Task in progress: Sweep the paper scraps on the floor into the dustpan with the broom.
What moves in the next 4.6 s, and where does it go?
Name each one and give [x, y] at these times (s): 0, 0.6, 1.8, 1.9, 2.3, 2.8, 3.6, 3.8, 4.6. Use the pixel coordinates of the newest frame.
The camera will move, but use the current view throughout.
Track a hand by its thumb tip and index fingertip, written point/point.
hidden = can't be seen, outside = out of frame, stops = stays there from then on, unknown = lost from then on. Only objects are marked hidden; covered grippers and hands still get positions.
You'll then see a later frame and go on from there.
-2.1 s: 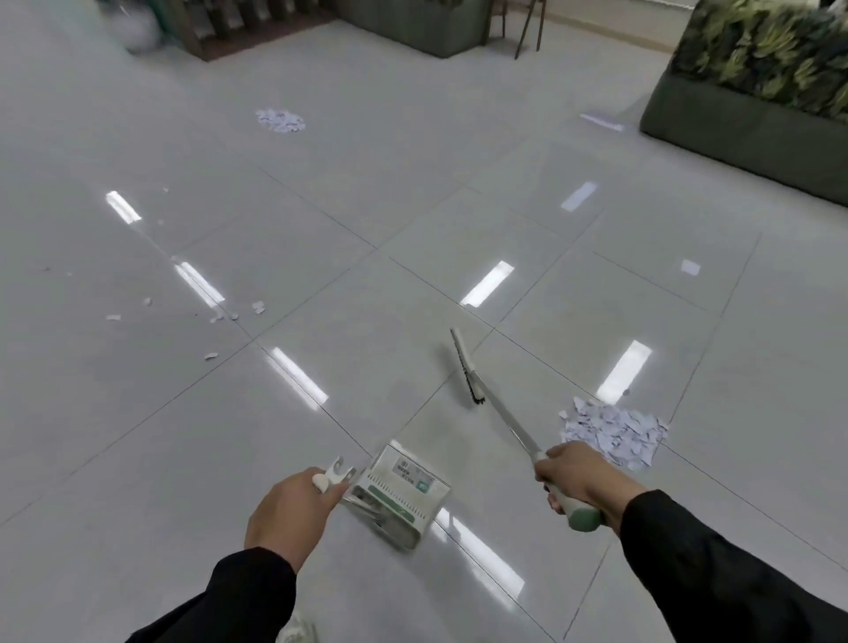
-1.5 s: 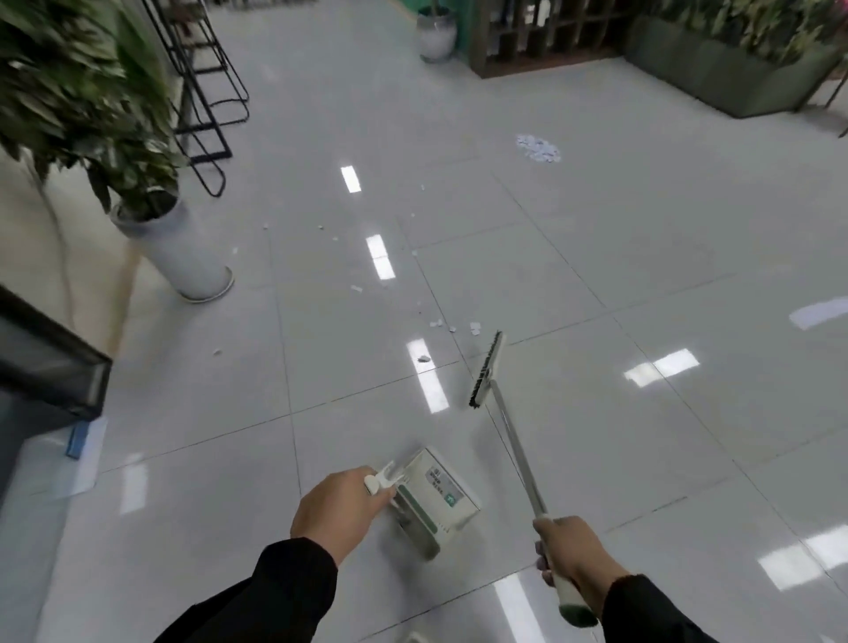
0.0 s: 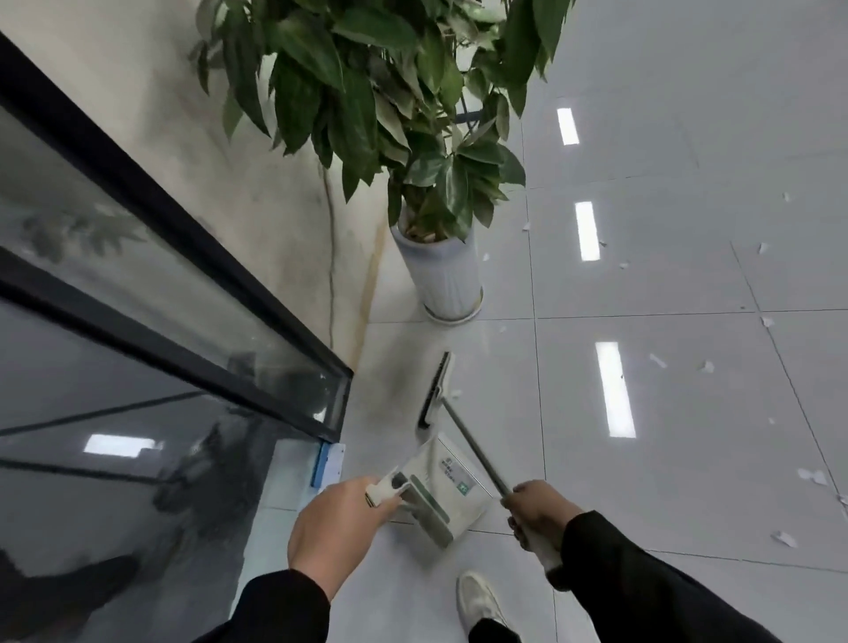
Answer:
broom with green-tipped handle: [474, 445] [626, 410] [538, 221] [545, 232] [600, 262] [593, 217] [586, 132] [608, 138] [723, 234]
white long-handled dustpan: [441, 489] [477, 413] [531, 240] [528, 241] [514, 246] [512, 239] [584, 149] [595, 144] [610, 202]
left hand: [402, 488]/[377, 518] [443, 393]/[420, 413] [505, 232]/[490, 244] [504, 233]/[488, 244] [503, 217]/[486, 230] [500, 214]/[488, 224] [564, 147]/[556, 155] [573, 146]/[559, 155] [586, 184]/[574, 198]
right hand: [514, 515]/[518, 511] [650, 481]/[653, 486] [559, 255]/[548, 260] [573, 269]/[560, 275] [669, 290]/[658, 304] [633, 258]/[623, 267] [603, 158]/[602, 155] [626, 167]/[624, 160] [753, 259]/[749, 269]

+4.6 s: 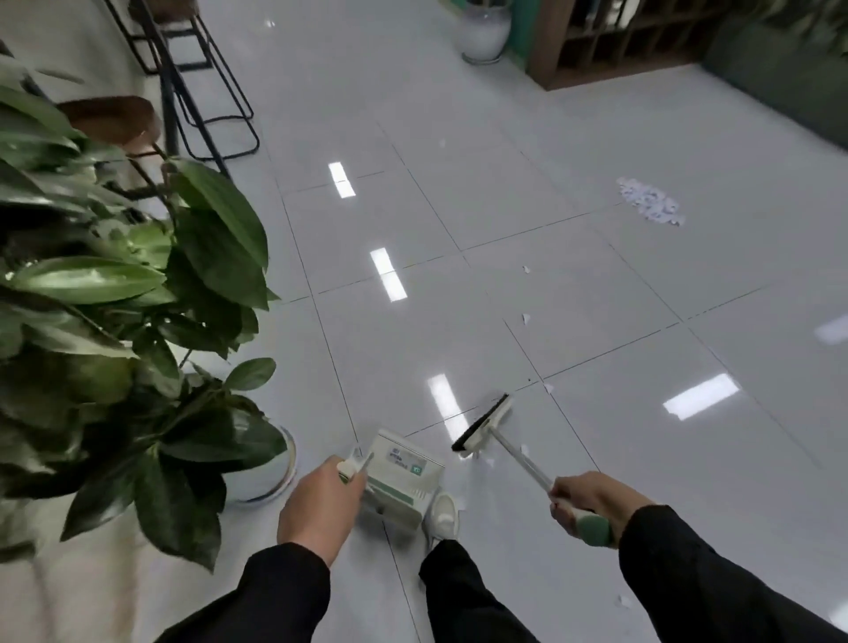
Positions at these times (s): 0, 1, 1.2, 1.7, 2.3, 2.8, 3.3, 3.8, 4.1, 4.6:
broom with green-tipped handle: [521, 459] [422, 576] [508, 585] [693, 612] outside outside outside outside outside outside
white long-handled dustpan: [399, 480] outside outside [511, 628] outside outside outside outside outside outside
small loose white paper scraps: [622, 531] [622, 531] [622, 531] [606, 526] [584, 534] [584, 534] [704, 609] outside outside outside
left hand: [363, 459]/[353, 483] outside outside [473, 602]/[458, 641] outside outside outside outside outside outside
right hand: [557, 498]/[557, 507] outside outside outside outside outside outside outside outside outside

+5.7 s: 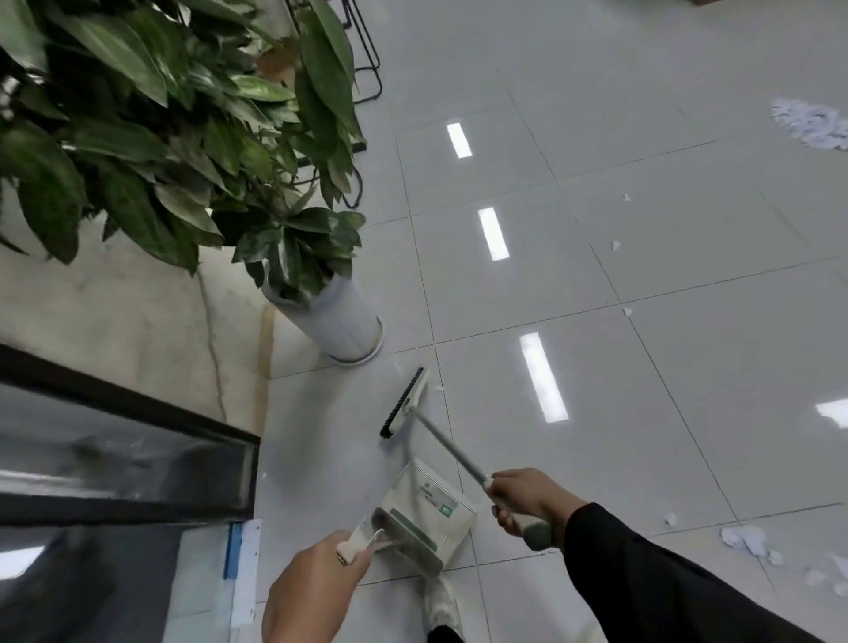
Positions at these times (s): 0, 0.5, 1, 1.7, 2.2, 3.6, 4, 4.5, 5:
broom with green-tipped handle: [450, 447] [532, 463] [693, 564] [706, 315] [651, 114] [728, 297] outside outside outside
white long-handled dustpan: [427, 514] [385, 465] [462, 454] [565, 296] [580, 115] [673, 175] [740, 250] [785, 241] [754, 66]
small loose white paper scraps: [755, 544] [755, 544] [755, 544] [755, 544] [755, 544] [755, 544] outside outside hidden
left hand: [375, 523]/[360, 552] [350, 462]/[336, 481] [425, 438]/[409, 457] [522, 258]/[504, 273] [541, 97]/[530, 112] [669, 152]/[650, 153] [737, 207]/[705, 205] [793, 193]/[756, 193] [745, 40]/[715, 44]
right hand: [495, 495]/[490, 497] [570, 539]/[570, 543] outside [718, 371]/[713, 374] [656, 146]/[652, 151] [725, 344]/[709, 346] [837, 519]/[819, 519] [811, 415]/[807, 420] [815, 137]/[822, 121]

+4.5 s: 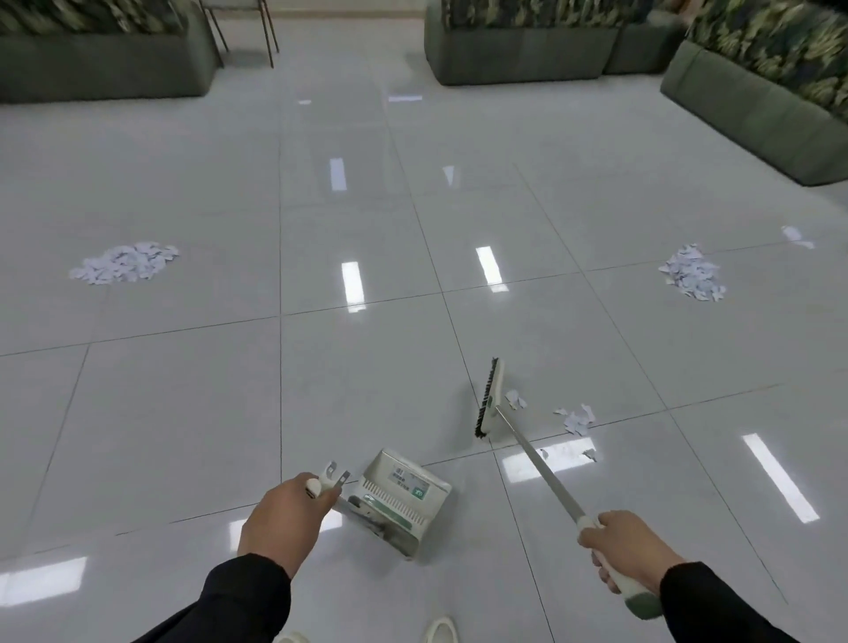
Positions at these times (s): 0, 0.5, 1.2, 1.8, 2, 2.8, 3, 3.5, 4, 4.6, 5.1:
broom with green-tipped handle: [541, 464] [220, 366] outside outside outside [20, 160] [50, 152] [34, 155] [60, 190] [42, 161] [50, 103]
white long-handled dustpan: [396, 500] [95, 435] outside outside outside outside outside outside outside outside outside
pile of white paper scraps: [125, 262] [125, 262] [125, 262] [125, 262] [125, 262] [22, 147] [53, 142] [76, 139] [66, 158] [278, 284] [278, 284]
left hand: [337, 473]/[321, 505] [30, 427]/[1, 464] outside outside outside outside outside outside outside outside outside
right hand: [590, 554]/[593, 557] [253, 410]/[247, 413] [9, 235]/[12, 241] outside outside [21, 165]/[28, 177] [55, 160]/[54, 163] [42, 166]/[53, 173] [70, 198]/[69, 203] [41, 172]/[53, 184] [59, 117]/[62, 124]

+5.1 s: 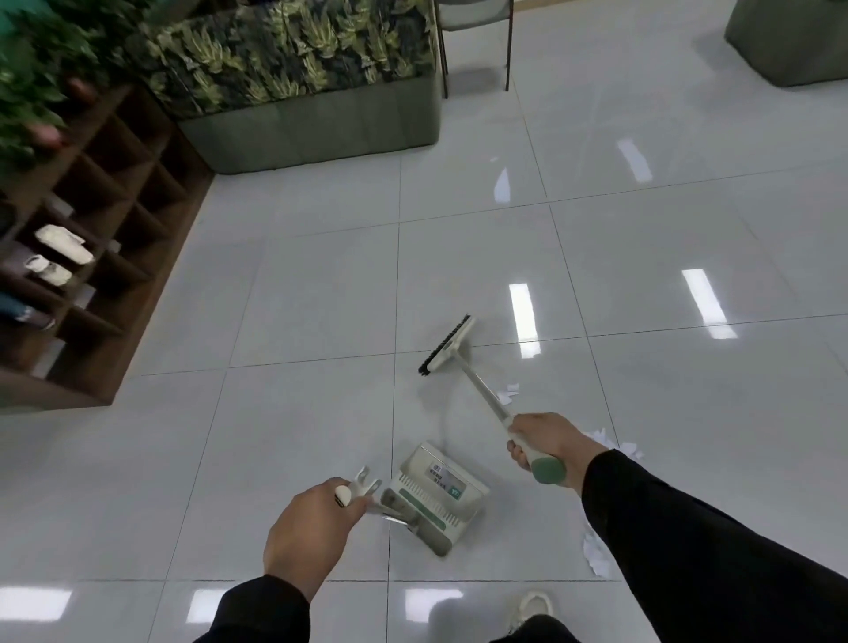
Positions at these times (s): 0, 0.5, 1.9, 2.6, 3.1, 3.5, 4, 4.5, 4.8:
broom with green-tipped handle: [481, 386] [462, 340] [681, 530] [803, 501] [748, 353] [717, 369] outside outside outside
white long-handled dustpan: [436, 496] [405, 358] [510, 410] [658, 393] [725, 254] [801, 243] outside outside outside
pile of white paper scraps: [607, 491] [607, 491] [637, 501] [705, 524] [747, 453] [747, 453] [846, 464] outside outside
left hand: [369, 486]/[358, 503] [369, 349]/[355, 367] [487, 382]/[468, 391] [656, 344]/[623, 343] [722, 233]/[708, 237] [814, 212]/[781, 206] outside outside outside
right hand: [513, 432]/[509, 436] [496, 382]/[491, 390] outside [793, 598]/[767, 598] [707, 365]/[702, 378] [682, 369]/[694, 367] outside outside outside

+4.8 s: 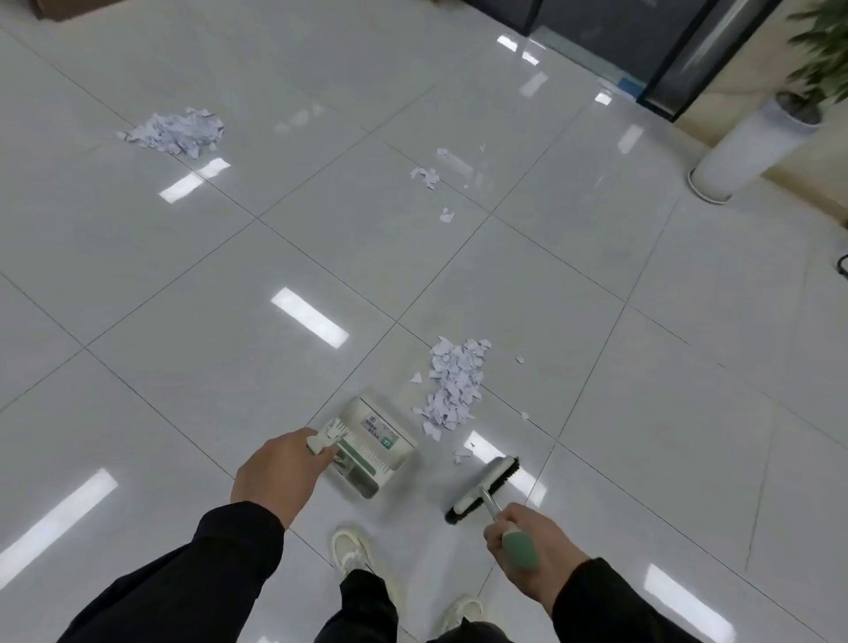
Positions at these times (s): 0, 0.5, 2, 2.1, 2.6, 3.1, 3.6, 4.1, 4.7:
broom with green-tipped handle: [492, 506] [444, 369] [529, 229] [525, 227] [442, 259] [397, 202] [375, 210] [360, 148] [416, 135]
white long-handled dustpan: [367, 445] [329, 430] [439, 243] [425, 229] [342, 177] [308, 163] [297, 151] [285, 131] [318, 134]
pile of white paper scraps: [453, 382] [444, 335] [470, 244] [466, 229] [405, 164] [387, 148] [379, 137] [385, 123] [446, 195]
left hand: [334, 437]/[321, 461] [289, 433]/[270, 460] [400, 232]/[389, 244] [389, 219]/[381, 226] [323, 162]/[318, 170] [286, 147]/[279, 153] [286, 136]/[281, 146] [259, 122]/[252, 132] [301, 120]/[295, 128]
right hand: [495, 533]/[499, 526] [447, 383]/[458, 377] [534, 252]/[540, 250] [526, 252]/[528, 252] [424, 278]/[425, 274] [392, 214]/[396, 217] [363, 225]/[369, 223] [348, 156]/[354, 153] [421, 151]/[426, 157]

